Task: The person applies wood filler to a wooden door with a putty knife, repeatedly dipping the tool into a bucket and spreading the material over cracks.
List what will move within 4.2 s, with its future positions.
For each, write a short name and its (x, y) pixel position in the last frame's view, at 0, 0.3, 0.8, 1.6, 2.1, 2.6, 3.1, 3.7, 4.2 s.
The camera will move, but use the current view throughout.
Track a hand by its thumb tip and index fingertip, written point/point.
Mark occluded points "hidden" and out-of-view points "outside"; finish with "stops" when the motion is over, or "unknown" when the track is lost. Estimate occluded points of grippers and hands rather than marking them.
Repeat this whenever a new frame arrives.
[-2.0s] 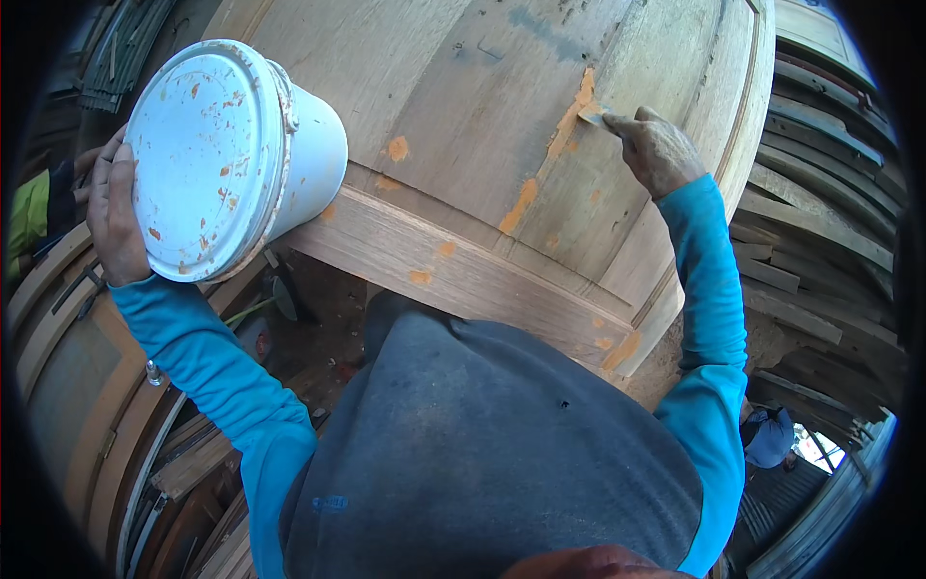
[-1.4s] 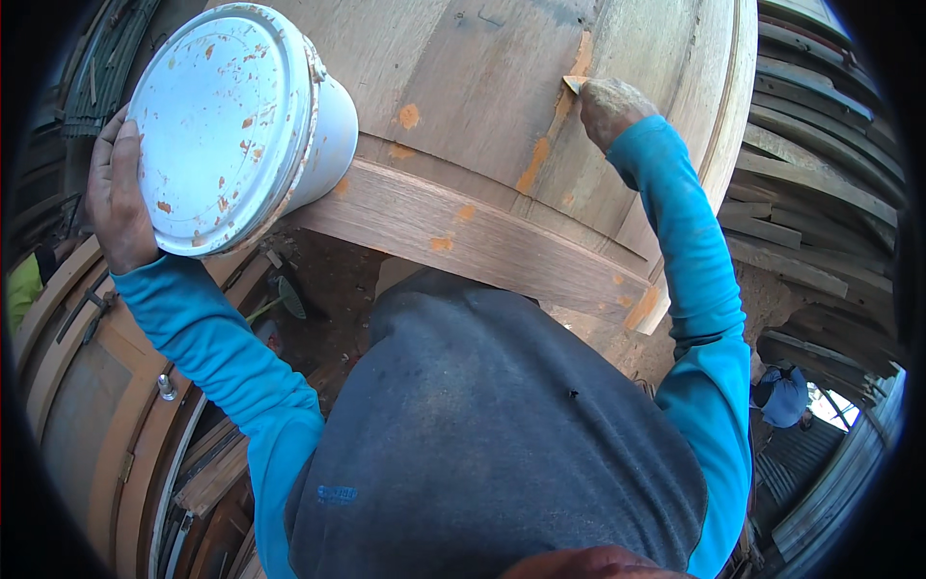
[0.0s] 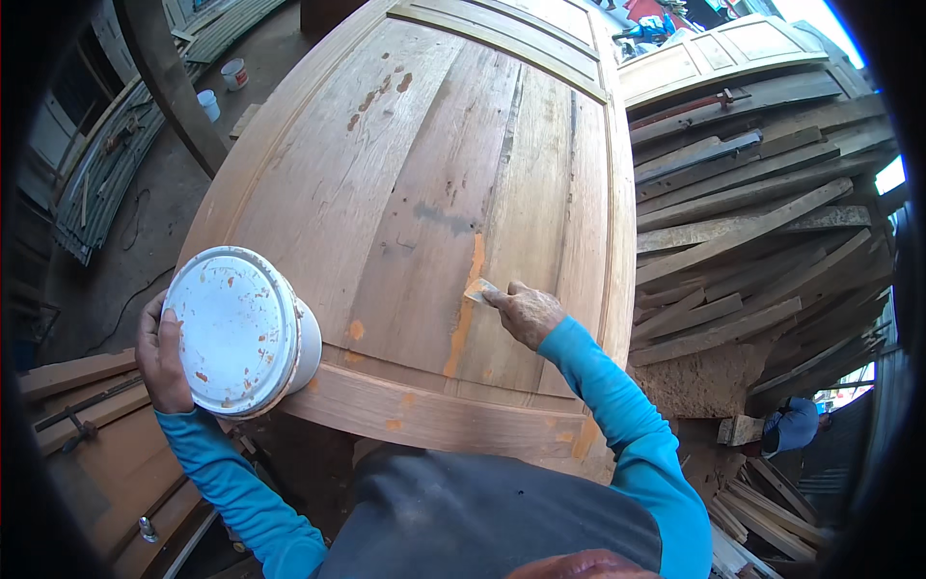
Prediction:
white plastic filler bucket: (278, 340) (277, 339) (266, 350) (275, 340) (271, 344) (271, 342) (272, 345) (269, 335) (258, 336)
round white bucket lid: (227, 330) (232, 324) (242, 316) (218, 337) (194, 349) (194, 349) (192, 349) (203, 339) (237, 338)
putty knife: (483, 292) (479, 261) (453, 396) (512, 241) (499, 239) (496, 256) (490, 252) (505, 269) (487, 272)
left hand: (165, 312)/(174, 291) (170, 306)/(176, 288) (173, 295)/(179, 279) (160, 297)/(169, 286) (153, 298)/(155, 293) (150, 299)/(153, 296) (150, 300)/(153, 296) (151, 295)/(154, 288) (166, 298)/(165, 292)
right hand: (510, 308)/(489, 295) (495, 273)/(494, 276) (472, 410)/(469, 404) (528, 260)/(518, 241) (529, 241)/(503, 231) (525, 260)/(501, 249) (521, 261)/(498, 249) (521, 282)/(514, 271) (503, 295)/(498, 278)

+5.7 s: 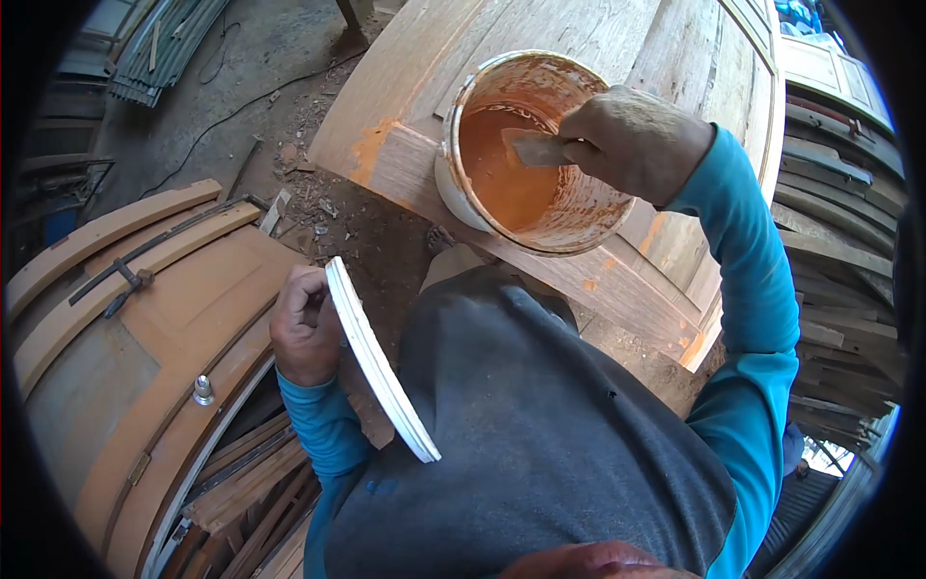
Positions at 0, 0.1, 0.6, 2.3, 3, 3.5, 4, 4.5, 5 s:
white plastic filler bucket: (530, 156) (530, 156) (530, 156) (519, 170) (518, 174) (522, 173) (521, 173) (533, 175) (518, 176)
round white bucket lid: (379, 362) (374, 364) (379, 259) (404, 135) (402, 136) (412, 132) (408, 127) (445, 127) (399, 122)
putty knife: (538, 148) (546, 145) (658, 170) (683, 117) (679, 139) (675, 142) (680, 112) (692, 154) (683, 201)
left hand: (325, 291)/(327, 283) (325, 288)/(329, 279) (271, 219)/(280, 184) (337, 95)/(332, 85) (335, 97)/(329, 85) (345, 96)/(340, 84) (340, 92)/(333, 77) (365, 88)/(354, 77) (334, 91)/(324, 78)
right hand: (564, 155)/(570, 153) (584, 157)/(586, 154) (674, 199)/(655, 195) (708, 137)/(689, 119) (696, 158)/(683, 140) (695, 166)/(680, 147) (697, 123)/(688, 118) (700, 165)/(693, 154) (698, 214)/(689, 201)

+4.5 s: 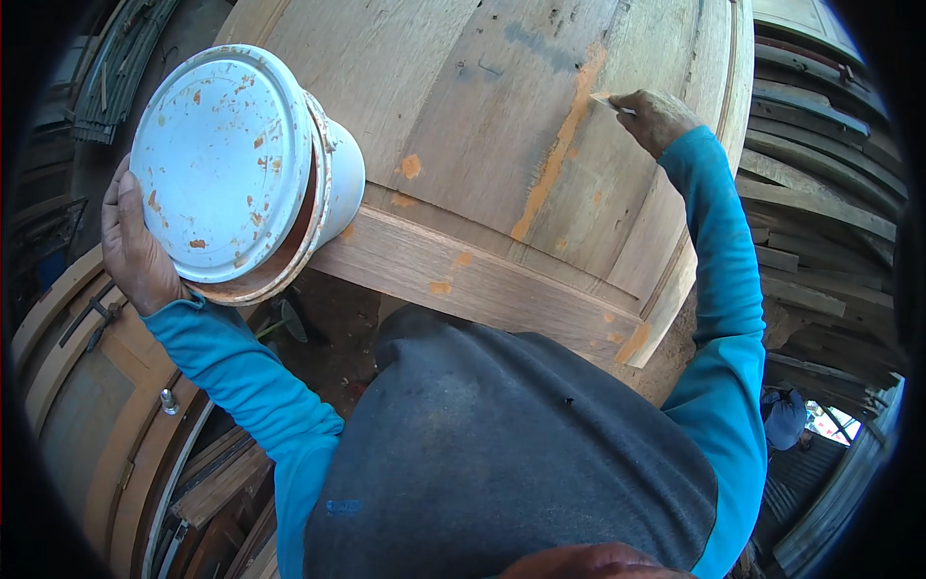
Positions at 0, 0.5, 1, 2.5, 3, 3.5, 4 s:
round white bucket lid: (220, 164) (195, 168) (180, 179) (177, 162) (182, 160) stops
putty knife: (609, 101) (593, 165) (659, 208) (650, 215) (641, 215) (642, 208) (634, 223)
left hand: (124, 181)/(132, 161) (117, 185)/(124, 164) (120, 190)/(126, 170) (159, 95)/(142, 104) stops
right hand: (620, 114)/(614, 101) (615, 181)/(605, 164) (667, 230)/(662, 214) (669, 242)/(658, 219) (670, 235)/(649, 212) (668, 236)/(649, 209) (662, 251)/(643, 225)

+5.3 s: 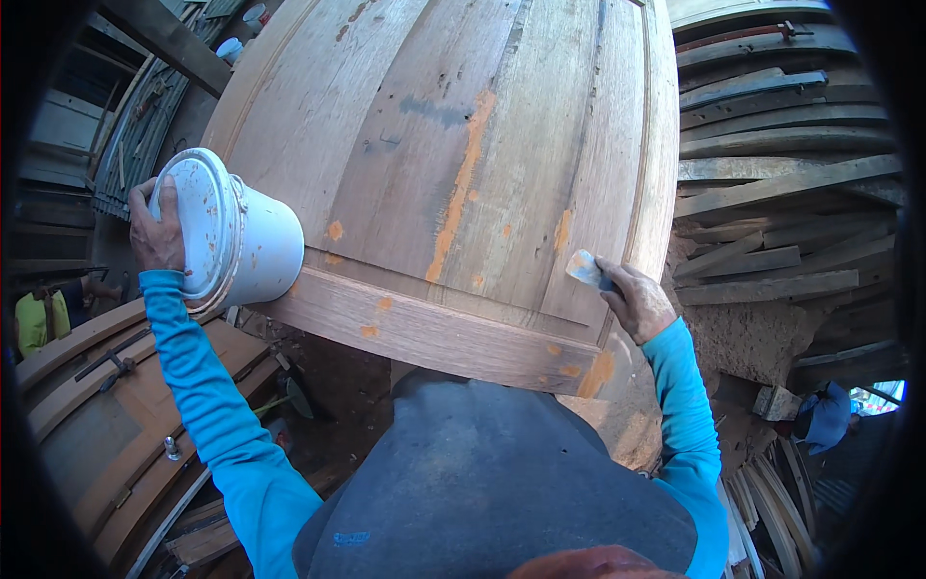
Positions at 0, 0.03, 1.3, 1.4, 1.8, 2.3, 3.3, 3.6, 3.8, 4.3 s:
white plastic filler bucket: (246, 243) (249, 242) (239, 240) (238, 242) (240, 243) (240, 242) (225, 242) stops
round white bucket lid: (194, 226) (191, 223) (172, 211) (170, 216) (174, 216) (174, 216) (158, 188) (122, 264) (135, 310) (159, 354)
putty knife: (589, 271) (596, 260) (570, 216) (560, 231) (567, 287) (581, 299) (392, 229) (199, 228) (214, 231) (246, 238)
left hand: (164, 175)/(154, 181) (164, 175)/(154, 180) (152, 171)/(139, 176) (152, 175)/(137, 178) (147, 177)/(133, 180) (152, 175)/(140, 179) (91, 189)/(93, 182) (76, 289)/(77, 282) (95, 342)/(95, 333) (122, 385)/(123, 375)
right hand: (609, 293)/(600, 255) (615, 287)/(607, 249) (583, 242)/(579, 222) (580, 250)/(573, 230) (581, 301)/(571, 279) (590, 302)/(583, 282) (414, 272)/(408, 233) (215, 225)/(219, 216) (251, 211)/(261, 207) (242, 233)/(265, 226)

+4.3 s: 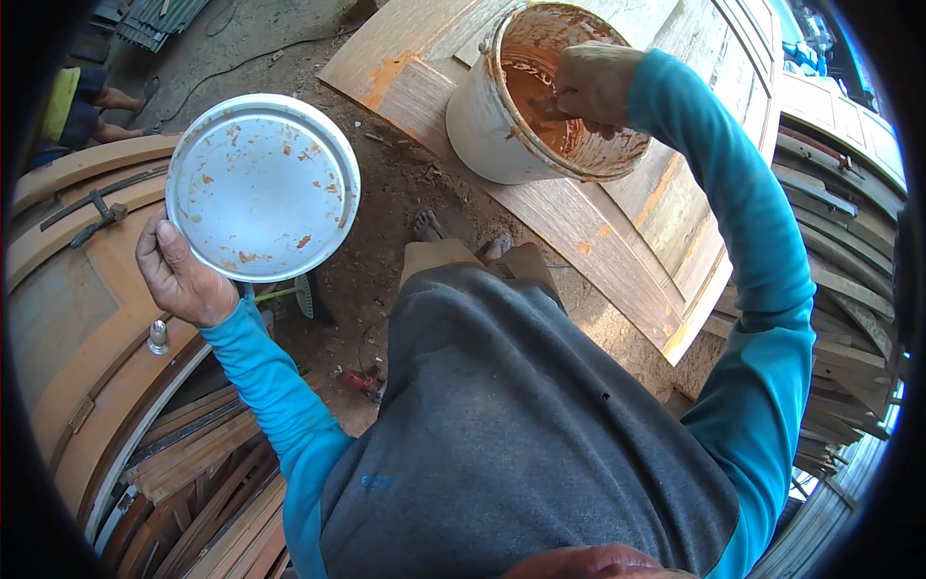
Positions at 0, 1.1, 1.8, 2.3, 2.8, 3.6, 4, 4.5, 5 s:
white plastic filler bucket: (538, 101) (519, 118) (517, 115) (513, 112) (525, 116) (538, 120) (527, 119) (530, 119) (556, 129)
round white bucket lid: (263, 188) (404, 31) (388, 27) (387, 25) (403, 28) (411, 33) (400, 36) (408, 36) (433, 44)
putty knife: (550, 107) (694, 278) (674, 276) (677, 268) (680, 266) (678, 246) (681, 243) (684, 248) (674, 251)
left hand: (163, 228)/(164, 210) outside outside outside outside outside outside outside outside
right hand: (560, 102)/(587, 115) (690, 295)/(692, 275) (686, 296)/(677, 278) (688, 293)/(680, 277) (689, 291)/(683, 274) (682, 267)/(680, 249) (683, 261)/(684, 244) (687, 262)/(687, 246) (676, 275)/(674, 257)

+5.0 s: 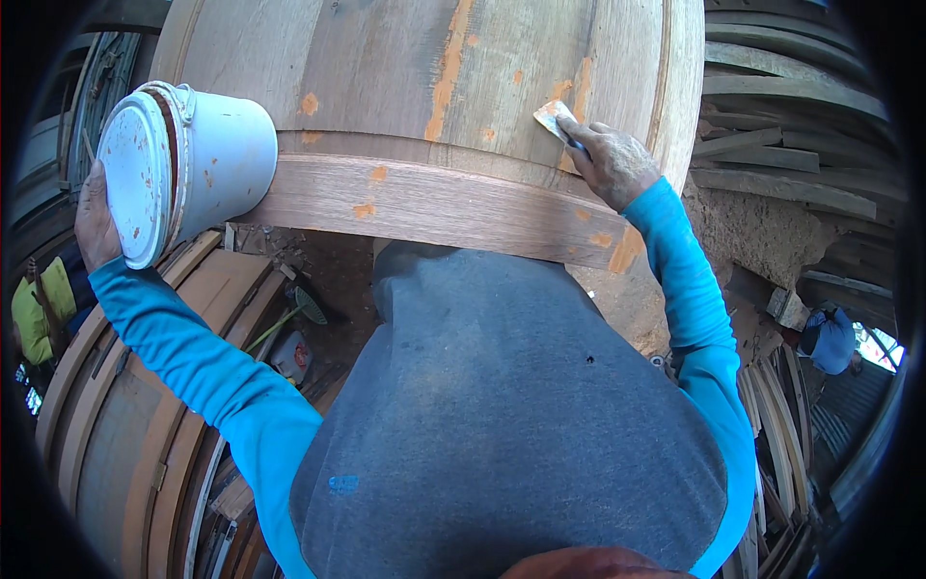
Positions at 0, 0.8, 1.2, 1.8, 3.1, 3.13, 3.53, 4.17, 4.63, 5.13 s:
putty knife: (557, 122) (547, 139) (551, 134) (541, 146) (567, 129) (564, 117) (576, 76) (575, 141) (582, 141) (553, 182)
right hand: (575, 154)/(565, 129) (563, 180)/(554, 141) (558, 176)/(556, 145) (545, 176)/(550, 144) (572, 146)/(571, 120) (573, 142)/(572, 116) (588, 101)/(587, 82) (602, 167)/(587, 143) (607, 153)/(589, 133) (565, 222)/(565, 185)

